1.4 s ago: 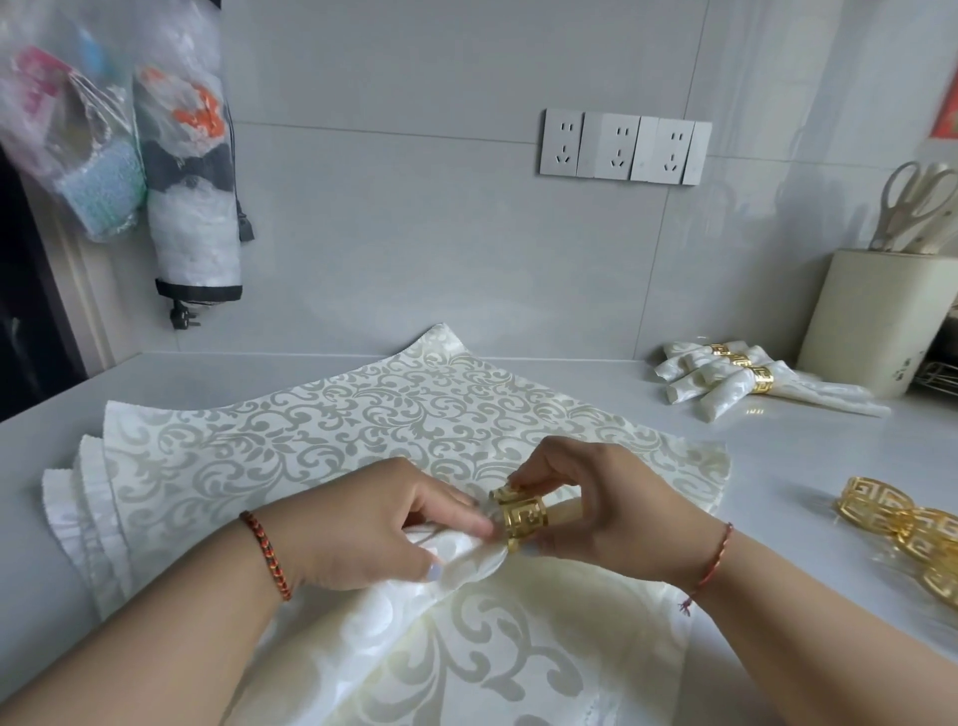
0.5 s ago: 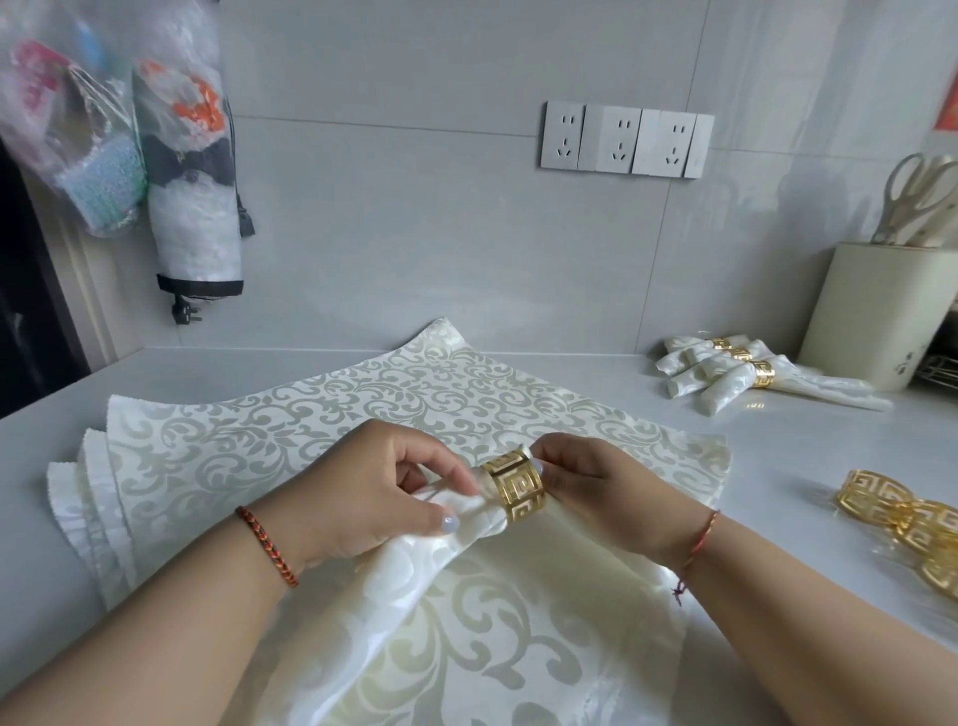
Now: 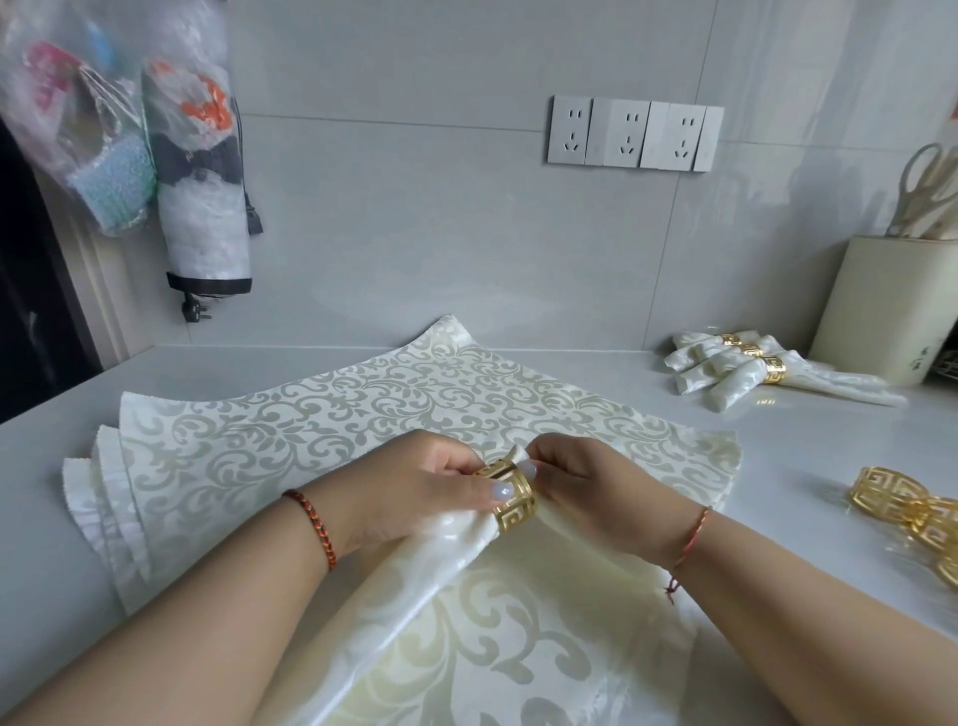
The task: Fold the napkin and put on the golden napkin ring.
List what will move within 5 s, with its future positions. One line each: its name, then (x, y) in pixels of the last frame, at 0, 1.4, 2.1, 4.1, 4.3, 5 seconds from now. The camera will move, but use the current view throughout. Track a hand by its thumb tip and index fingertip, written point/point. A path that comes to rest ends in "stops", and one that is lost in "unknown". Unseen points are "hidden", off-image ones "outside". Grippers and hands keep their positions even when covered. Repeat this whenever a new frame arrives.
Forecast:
white patterned napkin: (467, 527) (476, 510) (487, 480) (786, 380) stops
golden napkin ring: (509, 494) (508, 497) (511, 471) (799, 380) stops
left hand: (518, 493)/(493, 508) (449, 455)/(431, 480) (444, 486)/(438, 452) (740, 365)/(743, 371) (702, 361)/(705, 373) (490, 545)/(484, 481)
right hand: (518, 460)/(539, 492) (538, 471)/(555, 474) (550, 476)/(550, 437) (857, 351)/(849, 364) (833, 345)/(811, 352) (490, 542)/(486, 495)

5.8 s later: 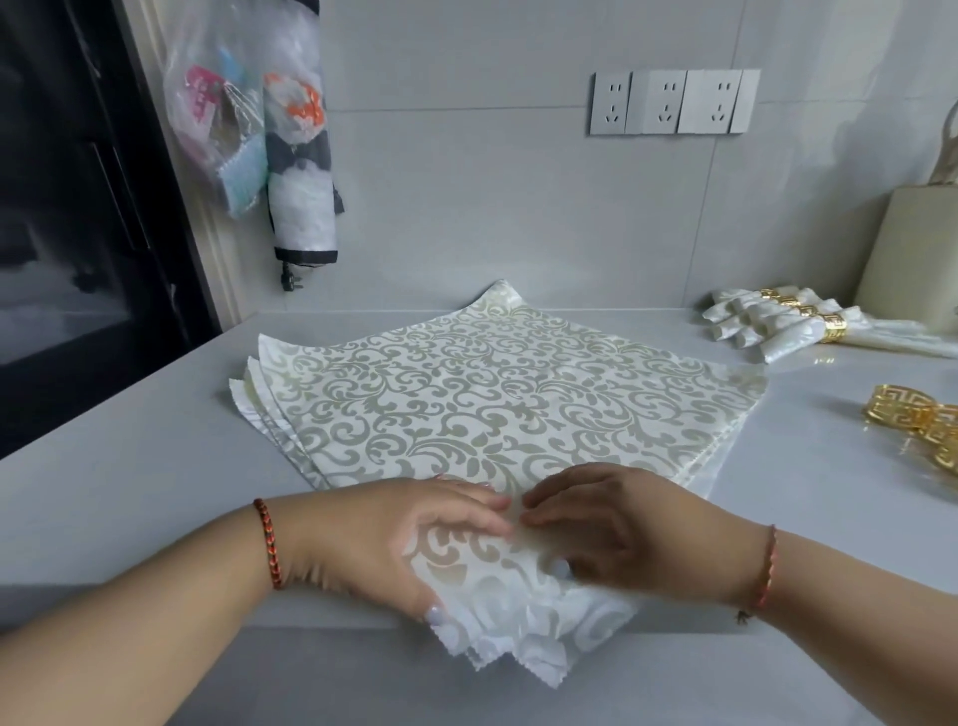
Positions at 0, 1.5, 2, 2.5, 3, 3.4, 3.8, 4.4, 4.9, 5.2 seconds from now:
white patterned napkin: (501, 412) (515, 423) (520, 408) (509, 447) (507, 464) (518, 459) (524, 465) (521, 471) stops
left hand: (450, 615)/(522, 522) (499, 534)/(497, 527) (529, 383)/(509, 393) (509, 348)/(501, 349) (499, 338)/(483, 338) (516, 335)/(499, 334) (513, 344)/(510, 335) (526, 348)/(511, 344) (515, 346)/(517, 342) (513, 347)/(510, 349)
right hand: (546, 565)/(514, 509) (655, 532)/(643, 539) (650, 374)/(668, 399) (582, 348)/(602, 348) (570, 337)/(579, 340) (552, 341)/(557, 341) (566, 335)/(553, 330) (540, 345)/(548, 339) (551, 346)/(556, 335) (556, 343)/(557, 346)

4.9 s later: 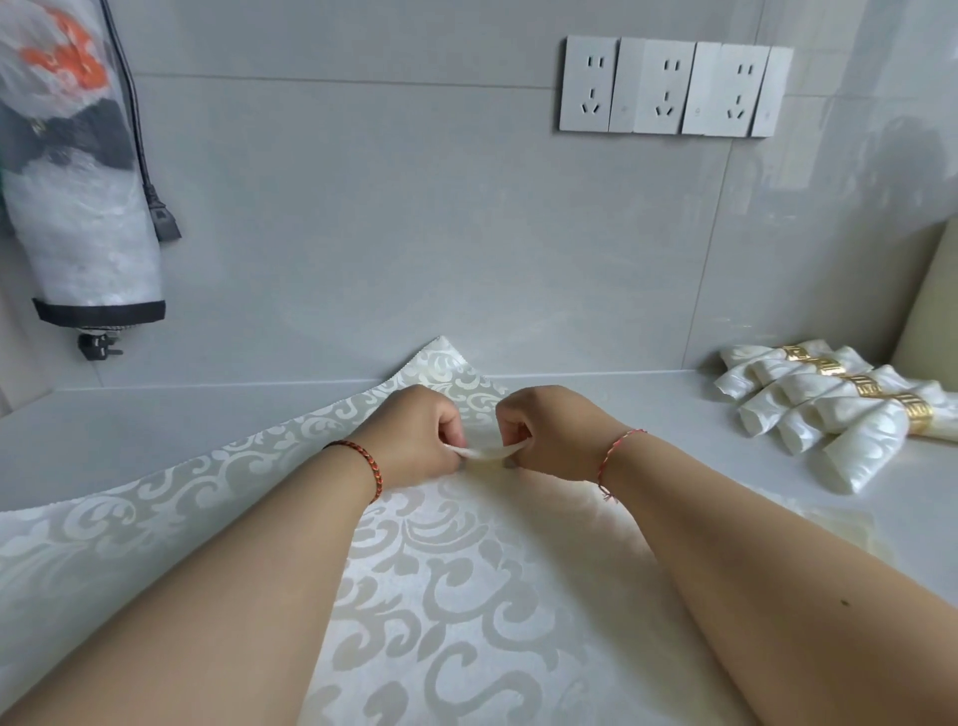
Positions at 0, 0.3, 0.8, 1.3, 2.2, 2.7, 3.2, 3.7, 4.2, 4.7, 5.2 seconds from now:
white patterned napkin: (479, 561) (483, 563) (486, 566) (484, 577) (482, 581) (485, 618) (487, 616) (490, 641) (490, 632) (491, 662) (496, 658)
left hand: (454, 462)/(456, 460) (450, 466)/(445, 474) (472, 487)/(470, 463) (449, 494)/(450, 483) (461, 513)/(445, 494) (437, 504)/(458, 522) (455, 539)/(444, 501) (406, 567)/(430, 571) (435, 582)/(428, 537) (390, 597)/(425, 617) (444, 635)/(446, 578)
right hand: (512, 459)/(520, 448) (521, 458)/(523, 465) (507, 484)/(519, 467) (533, 466)/(520, 471) (517, 509)/(522, 486) (555, 497)/(528, 505) (544, 535)/(541, 503) (610, 516)/(564, 532) (568, 569)/(558, 521) (627, 576)/(587, 591) (591, 609)/(576, 566)

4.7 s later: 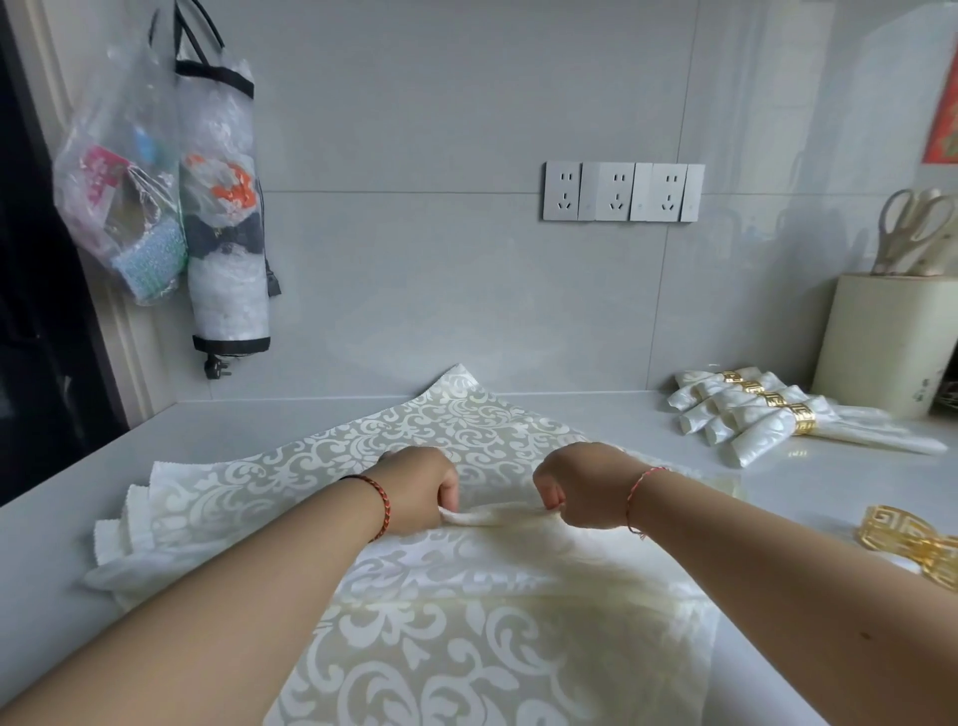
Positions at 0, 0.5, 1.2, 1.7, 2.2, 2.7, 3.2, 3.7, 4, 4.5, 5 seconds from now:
white patterned napkin: (491, 546) (494, 546) (505, 563) (504, 561) (507, 570) (507, 586) (476, 578) (457, 618) (451, 658) (390, 690) (384, 694)
left hand: (432, 510)/(452, 520) (464, 527)/(465, 502) (467, 548)/(462, 548) (456, 552)/(462, 541) (470, 560)/(463, 557) (447, 571)/(450, 593) (461, 588)/(449, 568) (422, 620)/(407, 623) (398, 663)/(387, 687) (327, 669)/(337, 675) (319, 674)/(336, 718)
right hand: (572, 499)/(549, 509) (551, 518)/(545, 499) (557, 543)/(559, 529) (569, 540)/(565, 534) (561, 562)/(557, 544) (591, 566)/(563, 573) (494, 568)/(519, 566) (493, 594)/(526, 595) (507, 623)/(554, 619) (503, 638)/(414, 664) (509, 637)/(396, 678)

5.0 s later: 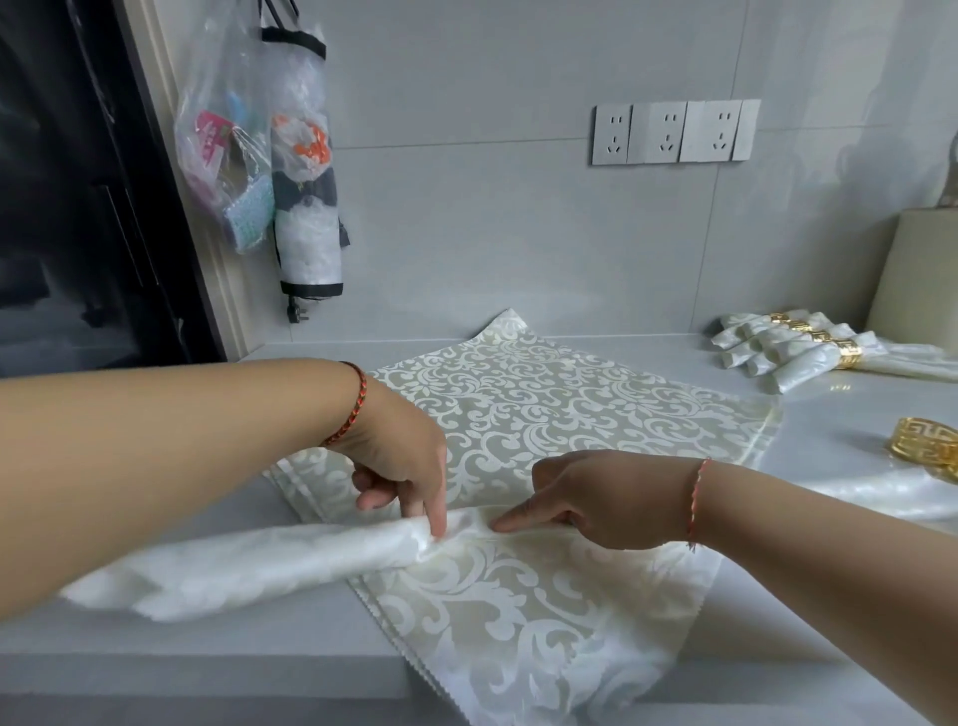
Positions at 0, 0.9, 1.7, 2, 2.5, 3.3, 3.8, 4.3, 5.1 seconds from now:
white patterned napkin: (472, 525) (564, 503) (631, 507) (634, 517) (652, 530) (674, 526) (669, 524) (684, 550) (616, 539)
left hand: (425, 505)/(437, 539) (530, 464)/(512, 462) (553, 501)/(557, 482) (541, 502)/(552, 508) (598, 550)/(625, 470) (657, 549)/(626, 504) (655, 579)/(643, 497) (602, 543)/(632, 495) (623, 514)/(586, 493)
right hand: (566, 497)/(480, 516) (546, 485)/(571, 487) (643, 505)/(684, 501) (647, 526)/(690, 527) (639, 543)/(692, 539) (701, 501)/(718, 499) (727, 498)/(721, 476) (740, 505)/(720, 506) (612, 509)/(642, 504)

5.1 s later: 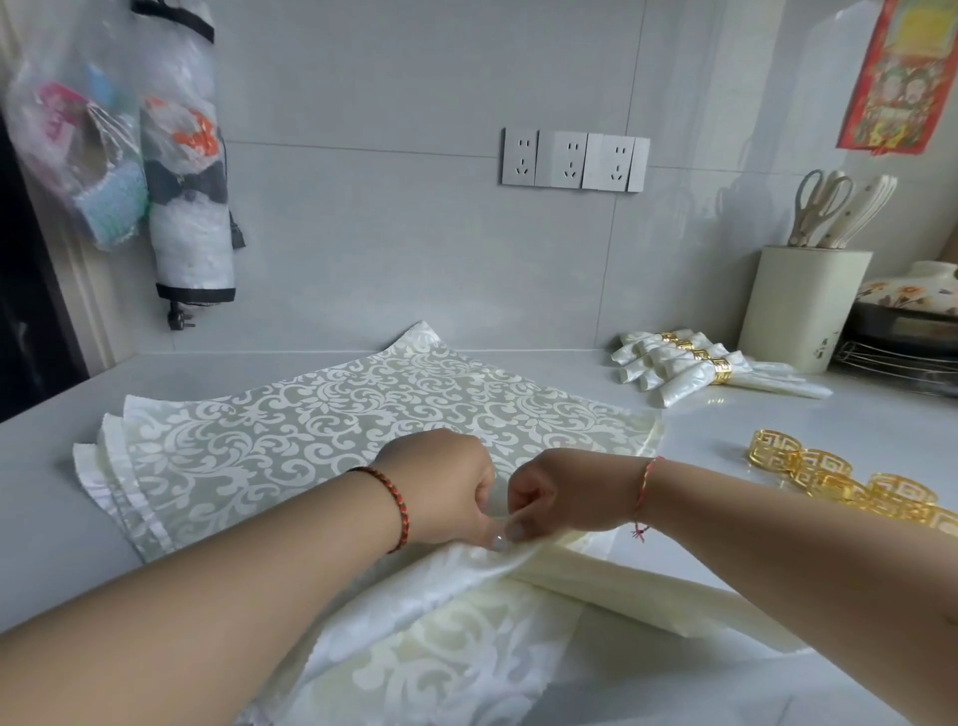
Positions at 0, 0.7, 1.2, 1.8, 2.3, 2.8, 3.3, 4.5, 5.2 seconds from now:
white patterned napkin: (501, 561) (505, 522) (524, 507) (529, 493) (457, 436) (401, 420) (418, 427) (431, 471) (426, 509)
golden napkin ring: (775, 451) (775, 451) (775, 451) (775, 451) (673, 380) (604, 402) (574, 428) (498, 446) (483, 468)
left hand: (509, 535)/(474, 516) (503, 509)/(513, 474) (517, 477)/(548, 484) (520, 490)/(543, 476) (444, 446)/(462, 421) (383, 431)/(401, 406) (399, 439)/(412, 416) (437, 467)/(468, 426) (435, 505)/(477, 477)
right hand: (500, 530)/(528, 524) (539, 488)/(571, 481) (551, 489)/(572, 431) (741, 434)/(749, 393) (651, 392)/(655, 371) (604, 433)/(604, 394) (572, 461)/(573, 417) (491, 478)/(508, 446) (485, 496)/(483, 449)

